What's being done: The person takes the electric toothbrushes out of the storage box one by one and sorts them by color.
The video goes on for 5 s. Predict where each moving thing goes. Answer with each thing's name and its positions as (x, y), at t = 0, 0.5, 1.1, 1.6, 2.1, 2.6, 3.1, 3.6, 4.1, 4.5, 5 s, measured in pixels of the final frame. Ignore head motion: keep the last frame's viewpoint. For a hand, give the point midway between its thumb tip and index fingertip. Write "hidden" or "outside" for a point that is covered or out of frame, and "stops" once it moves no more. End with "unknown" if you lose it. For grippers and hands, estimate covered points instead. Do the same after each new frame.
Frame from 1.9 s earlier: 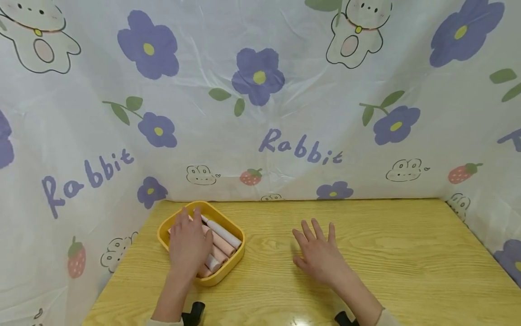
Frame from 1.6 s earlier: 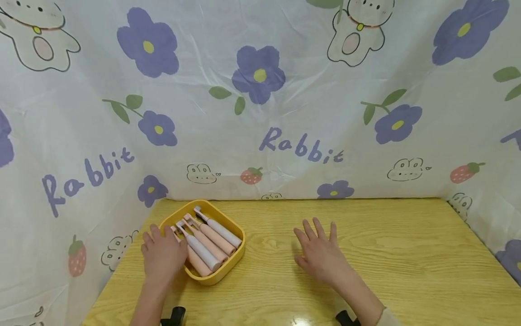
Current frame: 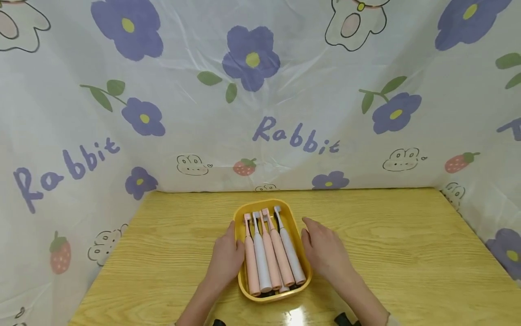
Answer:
yellow storage box: (273, 251) (293, 258) stops
white electric toothbrush: (291, 249) (313, 258) (309, 257) (308, 260) (309, 259) (314, 250) (323, 228) (344, 205) stops
pink electric toothbrush: (280, 251) (302, 260) stops
pink electric toothbrush: (270, 254) (292, 261) stops
left hand: (230, 228) (252, 230) stops
right hand: (293, 226) (287, 230) (288, 227) (289, 239) (293, 241) (301, 235) (313, 215) (333, 198) stops

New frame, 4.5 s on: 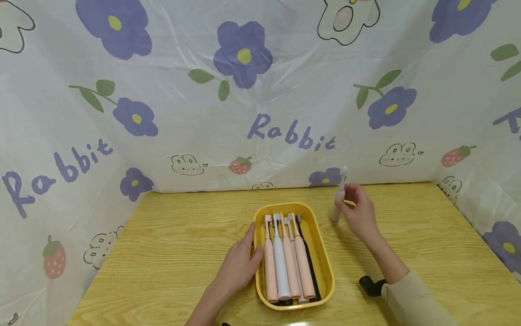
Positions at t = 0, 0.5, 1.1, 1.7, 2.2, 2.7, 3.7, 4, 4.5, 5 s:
pink electric toothbrush: (302, 259) (302, 259) (302, 259) (302, 259) (302, 259) (299, 258) (303, 256) (303, 255) (307, 253) (354, 224)
right hand: (331, 193) (332, 194) (334, 190) (319, 194) (290, 215) (282, 213) (285, 230) (286, 244) (293, 246) (335, 221)

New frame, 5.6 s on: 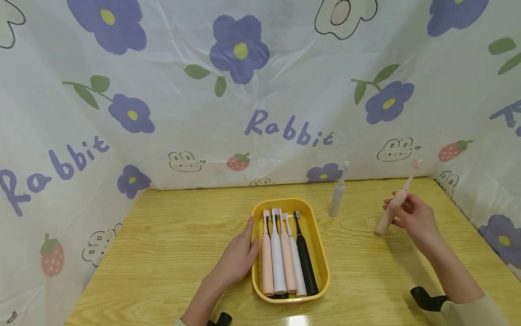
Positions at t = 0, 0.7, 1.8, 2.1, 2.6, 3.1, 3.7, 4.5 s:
pink electric toothbrush: (395, 204) (409, 191) stops
right hand: (379, 197) (398, 187) (402, 184) (404, 183) (426, 171) (377, 171) (290, 210) (280, 215)

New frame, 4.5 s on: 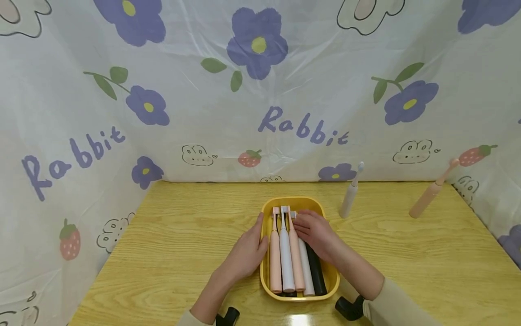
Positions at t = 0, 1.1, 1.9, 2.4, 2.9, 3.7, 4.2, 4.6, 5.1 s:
pink electric toothbrush: (296, 252) (305, 250) (317, 248) (352, 223) (397, 219) (451, 208) (453, 203) (444, 201) (441, 201)
right hand: (291, 213) (287, 230) (301, 240) (333, 217) (379, 213) (436, 200) (436, 198) (428, 200) (433, 195)

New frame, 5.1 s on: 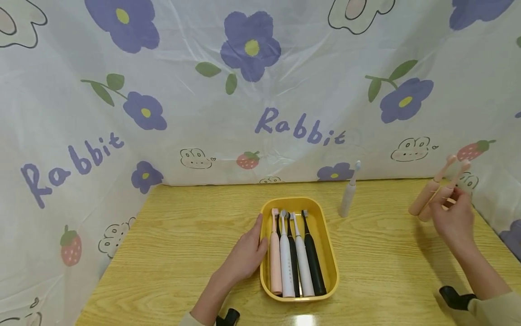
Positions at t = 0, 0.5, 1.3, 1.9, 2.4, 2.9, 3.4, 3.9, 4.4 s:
black electric toothbrush: (312, 256) (312, 256) (312, 256) (312, 256) (311, 255) (309, 253) (308, 252) (308, 257) (317, 240)
right hand: (432, 192) (426, 207) (323, 218) (293, 215) (291, 212) (284, 223) (285, 222) (288, 250) (301, 235)

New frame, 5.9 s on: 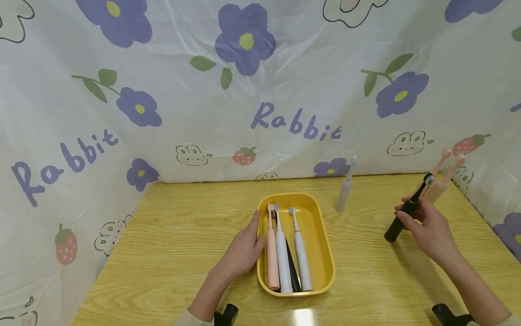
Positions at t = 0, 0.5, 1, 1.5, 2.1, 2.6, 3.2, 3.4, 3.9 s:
right hand: (389, 204) (386, 210) (388, 210) (416, 204) (353, 217) (293, 220) (285, 217) (279, 220) (273, 219)

